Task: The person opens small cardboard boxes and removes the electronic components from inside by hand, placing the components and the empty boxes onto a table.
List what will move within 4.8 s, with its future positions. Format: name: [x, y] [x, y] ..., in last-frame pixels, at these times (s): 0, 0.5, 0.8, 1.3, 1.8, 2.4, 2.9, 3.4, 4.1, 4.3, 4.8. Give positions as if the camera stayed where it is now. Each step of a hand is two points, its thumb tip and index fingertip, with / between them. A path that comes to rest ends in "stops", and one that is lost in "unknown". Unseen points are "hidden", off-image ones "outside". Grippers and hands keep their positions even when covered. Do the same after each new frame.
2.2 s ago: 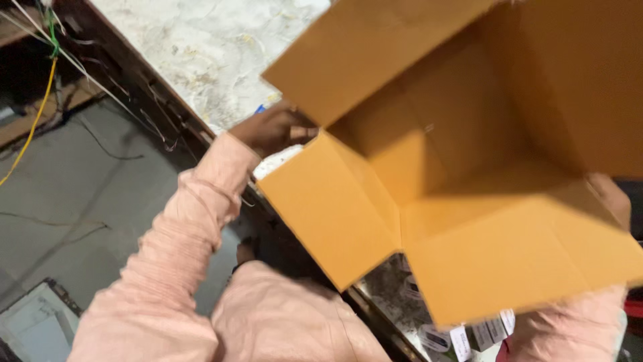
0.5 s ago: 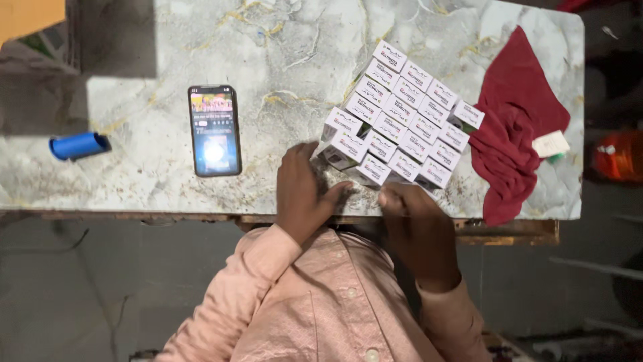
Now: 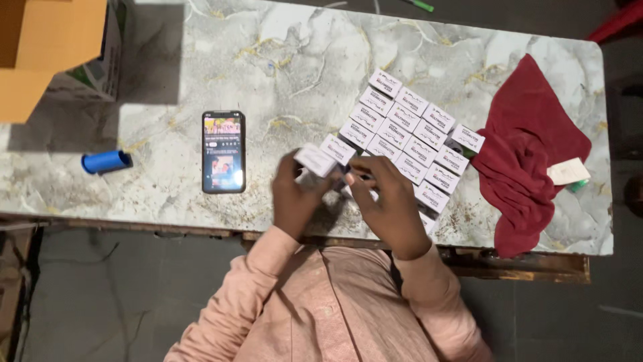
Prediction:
small white and green box: [315, 163] [276, 138] [273, 112] [283, 130] stops
small white and green box: [339, 153] [339, 153] [339, 153] [339, 153] [339, 153] [339, 153] [308, 169] [248, 149] [284, 143] [280, 143] [255, 132]
black and green circuit module: hidden hidden hidden hidden [289, 63] [156, 64] [19, 66] stops
left hand: [330, 176]/[306, 155] [273, 134]/[264, 133] [288, 133]/[257, 93] [277, 183]/[238, 158] [188, 200]/[186, 196] [268, 192]/[265, 186] [331, 181]/[310, 167] [275, 177]/[277, 135] [289, 158]/[302, 117] [303, 172]/[302, 115] [301, 142]/[281, 103]
right hand: [352, 183]/[354, 169] [355, 193]/[354, 190] [338, 203]/[338, 197] [306, 163]/[305, 148] [246, 81]/[263, 43] [367, 194]/[373, 184] [326, 218]/[326, 207] [304, 166]/[306, 135] [340, 134]/[356, 116] [335, 138]/[340, 123] [296, 140]/[298, 133]

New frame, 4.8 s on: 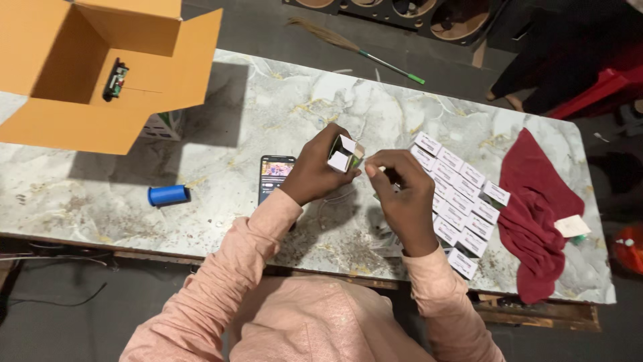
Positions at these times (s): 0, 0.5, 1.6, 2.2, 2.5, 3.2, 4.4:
small white and green box: [343, 156] [350, 146] [300, 167] [324, 159] [377, 152] [391, 173] [391, 173]
small white and green box: [397, 225] [397, 225] [397, 225] [397, 225] [397, 225] [406, 226] [370, 230]
black and green circuit module: hidden hidden [214, 29] [147, 99] stops
left hand: [360, 173]/[348, 137] [353, 174]/[349, 132] [330, 182]/[305, 151] [343, 169]/[301, 142] [390, 163]/[357, 133] [374, 249]/[375, 205] [377, 260]/[380, 213]
right hand: [368, 168]/[370, 163] [352, 166]/[348, 164] [258, 36]/[269, 21] [402, 149]/[397, 150] [433, 168]/[425, 170] [394, 236]/[420, 214] [389, 237]/[393, 219]

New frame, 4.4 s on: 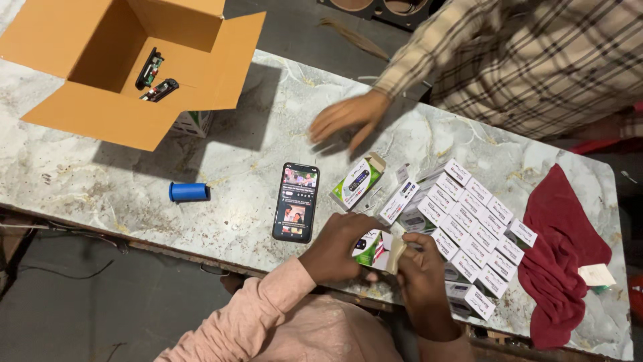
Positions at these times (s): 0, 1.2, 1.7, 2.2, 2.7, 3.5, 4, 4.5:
small white and green box: [374, 249] [359, 227] [368, 227] [339, 218] [371, 218] [363, 203] [356, 201] [360, 198]
bagged remote with red wires: hidden hidden hidden hidden [379, 219] [381, 222] [391, 215] [381, 222]
left hand: [378, 282]/[386, 234] [371, 239]/[365, 186] [358, 237]/[381, 185] [356, 237]/[393, 197] [365, 227]/[382, 190] [356, 219]/[373, 185] [349, 211]/[365, 176] [348, 217]/[365, 181]
right hand: [391, 257]/[397, 238] [372, 240]/[370, 235] [373, 232]/[367, 208] [376, 233]/[385, 212] [391, 222]/[401, 204] [370, 219]/[390, 206] [397, 218]/[425, 204] [372, 223]/[384, 206]

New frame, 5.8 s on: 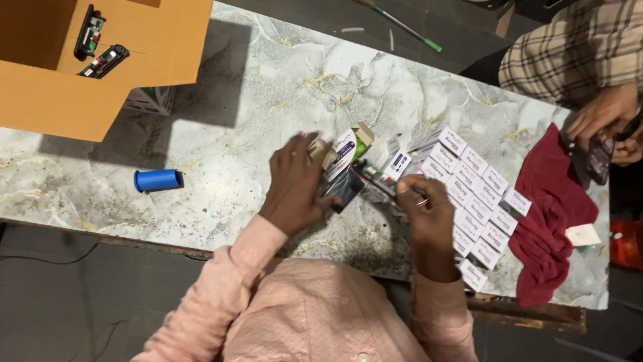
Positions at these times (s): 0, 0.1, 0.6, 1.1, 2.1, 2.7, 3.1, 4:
small white and green box: [320, 156] [296, 181] [296, 181] [302, 148] [311, 139] stops
small white and green box: [421, 189] [421, 189] [421, 189] [421, 189] [378, 154] [386, 151] [383, 163] [359, 174]
black and green circuit module: [376, 178] [362, 189] [270, 123] [159, 43] stops
left hand: [335, 201]/[330, 144] [346, 208]/[361, 171] [142, 52]/[75, 17] [306, 179]/[282, 139] [368, 165]/[385, 128] [371, 175]/[385, 125] [373, 172]/[374, 133] [352, 194]/[367, 150]
right hand: [401, 191]/[401, 186] [390, 197]/[387, 193] [375, 192]/[370, 182] [383, 212]/[378, 204] [370, 169]/[389, 154] [377, 175]/[388, 178] [414, 159]/[419, 143] [392, 195]/[385, 185]

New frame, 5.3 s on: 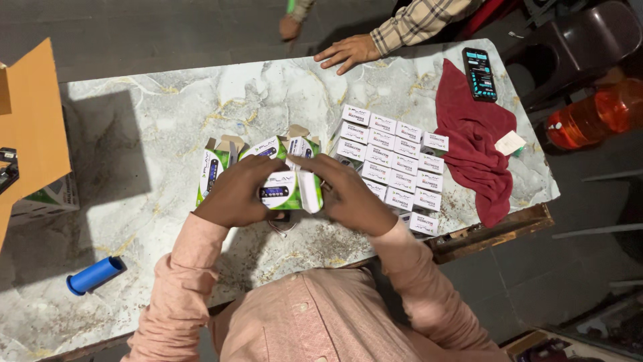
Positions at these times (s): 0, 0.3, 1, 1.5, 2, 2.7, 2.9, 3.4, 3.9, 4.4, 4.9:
small white and green box: [282, 189] [282, 192] [284, 186] [278, 179] [264, 177] [271, 180] [274, 181] [263, 179] [263, 179] [258, 181] [210, 179]
bagged remote with red wires: hidden hidden hidden hidden [277, 190] [285, 194] [293, 200] [292, 195] [294, 197] stops
left hand: [282, 216]/[286, 173] [287, 221]/[288, 175] [282, 196]/[290, 158] [285, 184]/[271, 155] [262, 176]/[252, 151] [268, 183]/[260, 155] [268, 185]/[261, 155] [251, 190]/[263, 155] [243, 187]/[257, 149] [235, 192]/[246, 155] [219, 190]/[196, 171]
right hand: [320, 203]/[292, 160] [318, 177]/[309, 163] [309, 184]/[323, 166] [307, 201]/[286, 174] [302, 210]/[284, 192] [313, 202]/[289, 192] [316, 201]/[306, 202] [292, 213]/[294, 189] [307, 211]/[285, 183] [313, 198]/[291, 183] [313, 196]/[306, 189]

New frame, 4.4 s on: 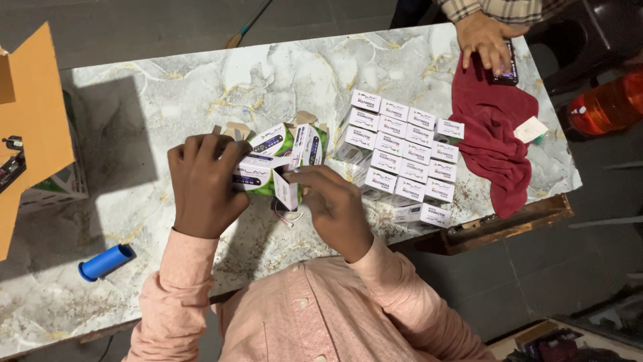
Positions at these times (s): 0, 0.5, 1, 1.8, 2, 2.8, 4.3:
small white and green box: [259, 175] [209, 173] [209, 176] [195, 191] [190, 193] [170, 181] [170, 181]
small white and green box: [360, 139] [360, 139] [360, 139] [360, 139] [360, 139] [360, 139] [308, 134]
black and green circuit module: hidden hidden [226, 210] [201, 192] outside hidden outside
bagged remote with red wires: [296, 193] [297, 194] [270, 192] [279, 204] stops
left hand: [236, 186]/[246, 149] [221, 183]/[197, 164] [228, 196]/[198, 171] [215, 206]/[164, 198] [211, 204]/[162, 197] [274, 177]/[253, 160] [305, 151]/[298, 111]
right hand: [314, 193]/[292, 178] [315, 190]/[309, 183] [288, 213]/[292, 197] [207, 208]/[221, 190] [96, 183]/[91, 151] [360, 182]/[361, 178] [305, 136]/[323, 124]

